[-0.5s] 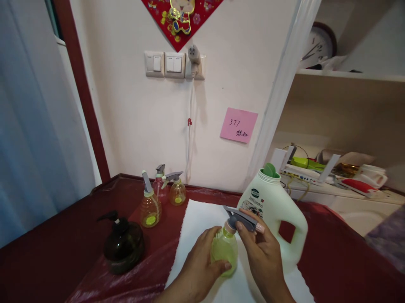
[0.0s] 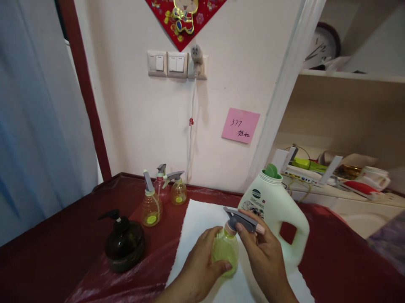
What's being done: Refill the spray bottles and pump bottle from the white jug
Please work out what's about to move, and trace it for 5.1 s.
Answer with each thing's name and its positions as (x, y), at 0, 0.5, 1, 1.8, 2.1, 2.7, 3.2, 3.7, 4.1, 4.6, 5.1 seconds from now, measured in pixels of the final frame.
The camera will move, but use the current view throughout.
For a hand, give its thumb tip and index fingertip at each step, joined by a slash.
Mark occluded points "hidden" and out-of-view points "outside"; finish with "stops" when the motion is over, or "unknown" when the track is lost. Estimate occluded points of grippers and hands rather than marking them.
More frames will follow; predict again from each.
yellow translucent spray bottle: (225, 252) (224, 251) (226, 252) (223, 250) (225, 256) (226, 257) (229, 256) (229, 255) (229, 256) (231, 256) (235, 256)
grey and pink trigger spray head: (240, 220) (242, 220) (240, 220) (237, 222) (237, 223) (236, 222) (232, 222) (230, 222) (228, 218) (230, 219) (237, 229)
left hand: (228, 267)/(224, 227) (228, 267)/(224, 227) (228, 268)/(224, 228) (226, 261)/(221, 222) (232, 235)/(230, 227) (232, 236)/(232, 228) (231, 242)/(230, 227) (230, 248)/(228, 226) (231, 234)/(228, 225) (230, 235)/(230, 234) (229, 236)/(232, 229)
right hand: (239, 223)/(239, 212) (236, 227)/(231, 215) (236, 226)/(232, 221) (231, 229)/(229, 226) (232, 229)/(229, 225) (239, 222)/(234, 212) (234, 224)/(225, 220) (233, 225)/(229, 226) (233, 225)/(230, 223) (232, 222)/(230, 222) (241, 235)/(225, 219)

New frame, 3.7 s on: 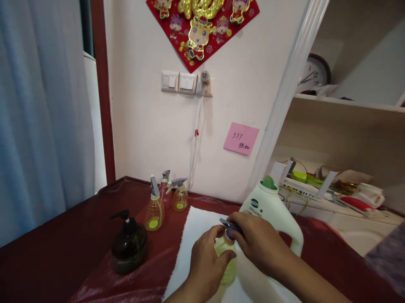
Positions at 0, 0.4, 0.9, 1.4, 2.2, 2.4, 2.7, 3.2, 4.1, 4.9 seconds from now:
yellow translucent spray bottle: (228, 264) (228, 264) (229, 265) (232, 265) (228, 260) (229, 262) (231, 263) (230, 258) (230, 255) (235, 263)
grey and pink trigger spray head: (230, 227) (229, 223) (230, 225) (237, 233) (230, 224) (229, 224) (227, 222) stops
left hand: (230, 253)/(228, 232) (231, 238)/(229, 230) (230, 239)/(230, 239) (229, 241)/(232, 234) (233, 246)/(224, 227) (232, 246)/(223, 227) (238, 240)/(228, 225) (237, 234)/(232, 229) (240, 233)/(236, 224) (237, 236)/(237, 232)
right hand: (233, 230)/(229, 231) (233, 230)/(230, 228) (232, 227)/(231, 227) (240, 238)/(226, 223) (229, 228)/(233, 235) (230, 230)/(233, 234) (231, 229)/(232, 232) (231, 226)/(231, 231) (231, 227)/(230, 230) (230, 224)/(228, 228)

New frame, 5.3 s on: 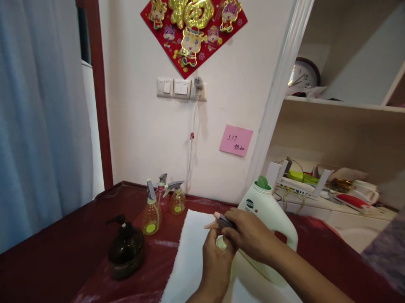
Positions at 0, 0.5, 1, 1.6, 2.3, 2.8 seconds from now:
yellow translucent spray bottle: (225, 252) (228, 267) stops

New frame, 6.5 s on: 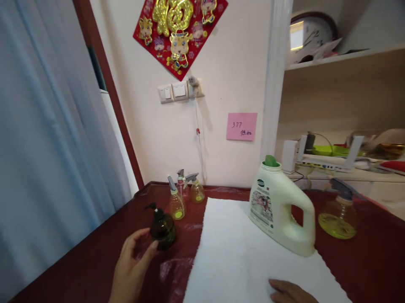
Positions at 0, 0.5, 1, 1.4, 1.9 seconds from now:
dark green round pump bottle: (163, 232) (164, 229) (200, 259) (216, 270) (220, 267)
black pump head with tube: (155, 210) (156, 210) (196, 230) (234, 251) (271, 242)
left hand: (155, 240)/(149, 230) (171, 234)/(157, 215) (205, 273)/(195, 232) (217, 280)/(212, 243) (221, 297)/(211, 239)

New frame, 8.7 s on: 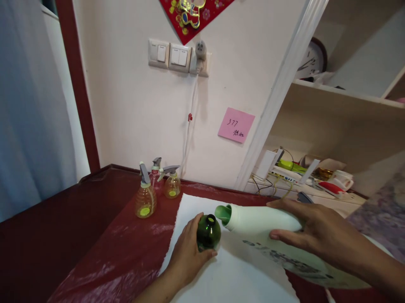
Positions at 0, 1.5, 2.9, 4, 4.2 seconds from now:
white jug with green spout: (288, 242) (286, 230) stops
right hand: (272, 230)/(266, 209) (267, 223)/(260, 207) (270, 224)/(262, 207) stops

